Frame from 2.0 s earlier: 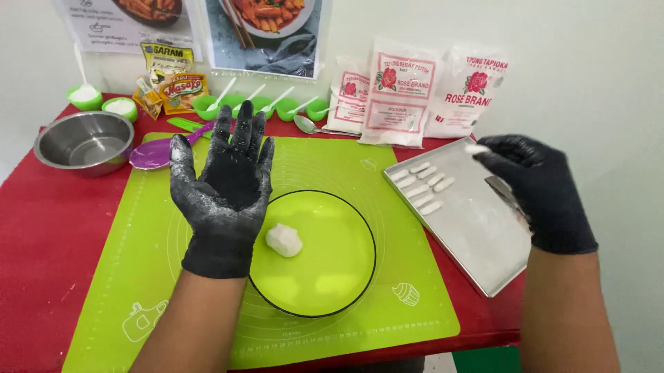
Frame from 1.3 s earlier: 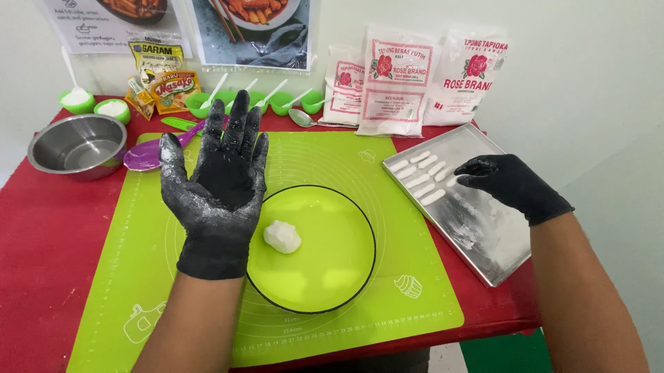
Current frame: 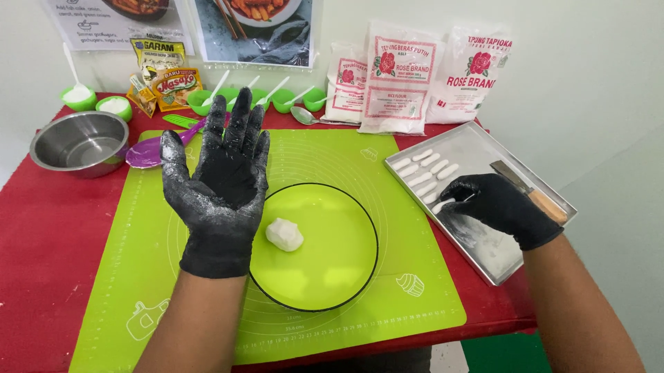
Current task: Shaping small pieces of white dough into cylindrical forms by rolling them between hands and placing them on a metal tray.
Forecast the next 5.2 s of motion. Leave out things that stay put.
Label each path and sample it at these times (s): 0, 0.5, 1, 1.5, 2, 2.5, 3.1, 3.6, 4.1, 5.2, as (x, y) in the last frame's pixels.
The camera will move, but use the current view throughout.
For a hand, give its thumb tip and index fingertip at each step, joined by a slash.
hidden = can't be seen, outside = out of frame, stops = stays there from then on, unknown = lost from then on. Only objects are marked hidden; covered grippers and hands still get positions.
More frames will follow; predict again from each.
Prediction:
left hand: (170, 134)/(219, 98) (170, 135)/(220, 98) (169, 135)/(221, 100) (169, 135)/(222, 98) (168, 133)/(225, 99) (169, 134)/(225, 99) (168, 132)/(225, 98) (173, 132)/(225, 98) (193, 117)/(215, 156) (244, 126)/(281, 112)
right hand: (449, 207)/(443, 198) (451, 207)/(444, 195) (454, 203)/(449, 195) (455, 202)/(450, 195) (440, 220)/(433, 204) (458, 209)/(454, 193) (457, 206)/(455, 191) (461, 184)/(475, 193) (370, 154)/(369, 147) (285, 266)/(270, 214)

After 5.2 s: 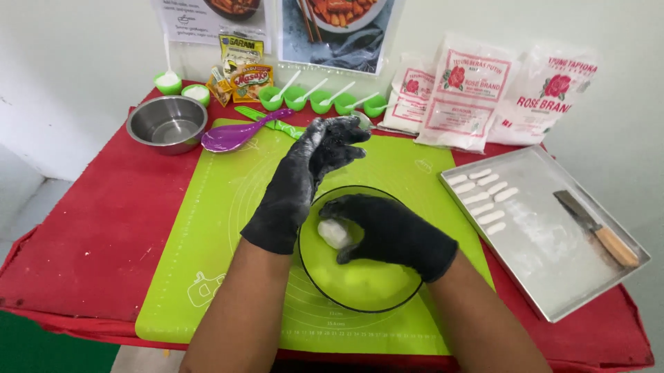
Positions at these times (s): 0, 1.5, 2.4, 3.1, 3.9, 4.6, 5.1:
large white dough lump: (334, 232) (360, 223) (346, 232) (354, 212) (352, 185) (352, 188) (348, 192)
left hand: (318, 124)/(352, 115) (340, 187)/(335, 195) (356, 177)/(350, 173) (374, 177)/(371, 170) (369, 182)/(366, 184) (366, 180)/(364, 191) (359, 192)/(352, 198)
right hand: (333, 263)/(323, 211) (349, 238)/(347, 209) (349, 242)/(346, 215) (354, 222)/(358, 199) (356, 197)/(364, 171) (362, 192)/(368, 172) (355, 198)/(362, 169)

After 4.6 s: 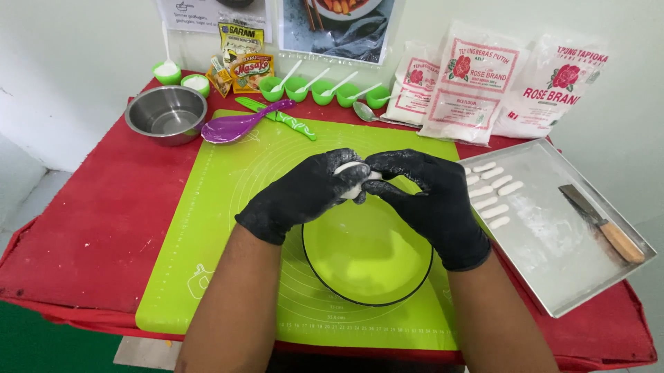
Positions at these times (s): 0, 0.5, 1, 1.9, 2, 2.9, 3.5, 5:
large white dough lump: (352, 179) (348, 184) (348, 179) (346, 177) (348, 176) (346, 179) (335, 159) (358, 202)
small white dough piece: hidden hidden hidden hidden hidden (375, 176) (385, 161) (402, 191)
left hand: (366, 172)/(364, 182) (359, 183)/(352, 190) (362, 178)/(356, 188) (360, 171)/(353, 183) (361, 171)/(354, 184) (361, 172)/(354, 190) (358, 161)/(352, 169) (364, 221)/(371, 188)
right hand: (362, 184)/(368, 163) (354, 189)/(362, 160) (355, 192)/(357, 165) (356, 181)/(361, 159) (358, 179)/(362, 155) (361, 178)/(364, 166) (379, 161)/(376, 148) (388, 199)/(387, 188)

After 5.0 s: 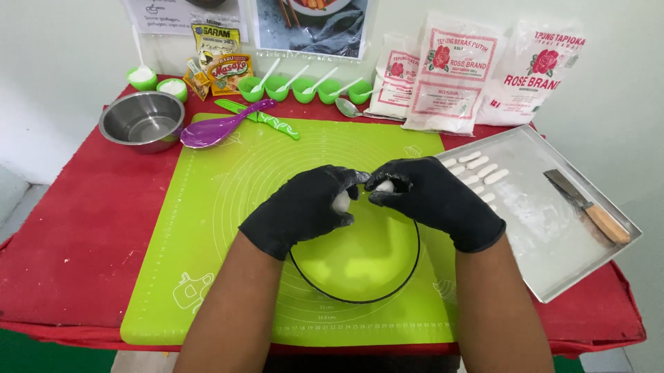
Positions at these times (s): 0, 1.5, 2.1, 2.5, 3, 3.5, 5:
small white dough piece: (385, 186) (345, 161) (359, 163) (357, 157) (351, 157) (367, 149) (302, 182)
left hand: (349, 220)/(355, 186) (355, 161)/(358, 157) (358, 153)/(361, 147) (356, 159)/(359, 156) (360, 165)/(357, 148) (359, 157)/(372, 150) (257, 120)/(303, 92)
right hand: (372, 196)/(370, 185) (338, 177)/(345, 151) (345, 174)/(355, 146) (352, 165)/(355, 144) (347, 168)/(353, 149) (366, 154)/(362, 132) (306, 220)/(294, 191)

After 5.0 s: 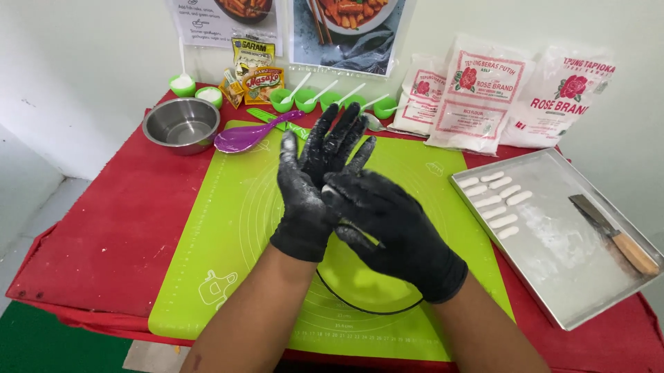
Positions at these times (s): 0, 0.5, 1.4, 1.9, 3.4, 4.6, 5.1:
small white dough piece: (329, 191) (370, 185) (391, 174) (393, 178) (407, 167) (406, 166) (371, 177)
tiny white dough scrap: hidden hidden hidden hidden (375, 167) (374, 221) hidden
left hand: (290, 130)/(335, 106) (363, 139)/(377, 127) (386, 176)/(385, 167) (385, 178)/(386, 174) (386, 172)/(383, 161) (374, 153)/(386, 151) (312, 135)/(365, 119)
right hand: (331, 228)/(322, 199) (360, 199)/(366, 174) (384, 185)/(391, 161) (390, 187)/(396, 167) (399, 172)/(404, 153) (397, 173)/(402, 153) (348, 206)/(337, 163)

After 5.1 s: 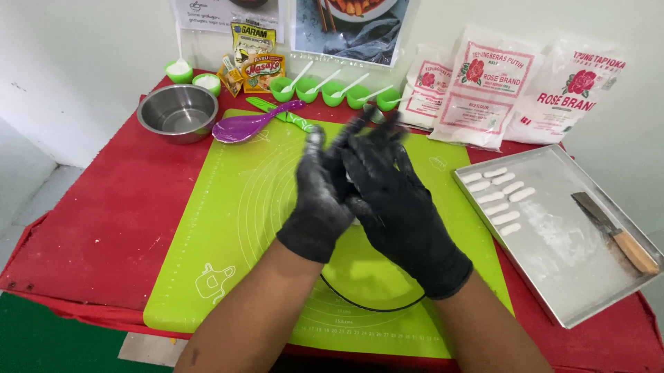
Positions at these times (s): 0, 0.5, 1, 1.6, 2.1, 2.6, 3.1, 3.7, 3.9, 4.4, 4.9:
small white dough piece: (376, 171) (344, 180) (334, 177) hidden hidden hidden hidden (346, 173) (332, 183) stops
left hand: (315, 125)/(371, 110) (298, 129)/(354, 100) (275, 129)/(323, 91) (283, 127)/(332, 96) (301, 134)/(346, 109) (295, 130)/(343, 102) (293, 128)/(342, 99) (303, 124)/(362, 98) (275, 124)/(324, 93) stops
right hand: (352, 200)/(342, 155) (356, 203)/(346, 170) (344, 214)/(335, 189) (338, 240)/(318, 192) (339, 234)/(322, 181) (337, 234)/(322, 181) (335, 238)/(318, 186) (349, 214)/(346, 164) (344, 231)/(330, 199) (343, 232)/(328, 198) (346, 236)/(332, 202)

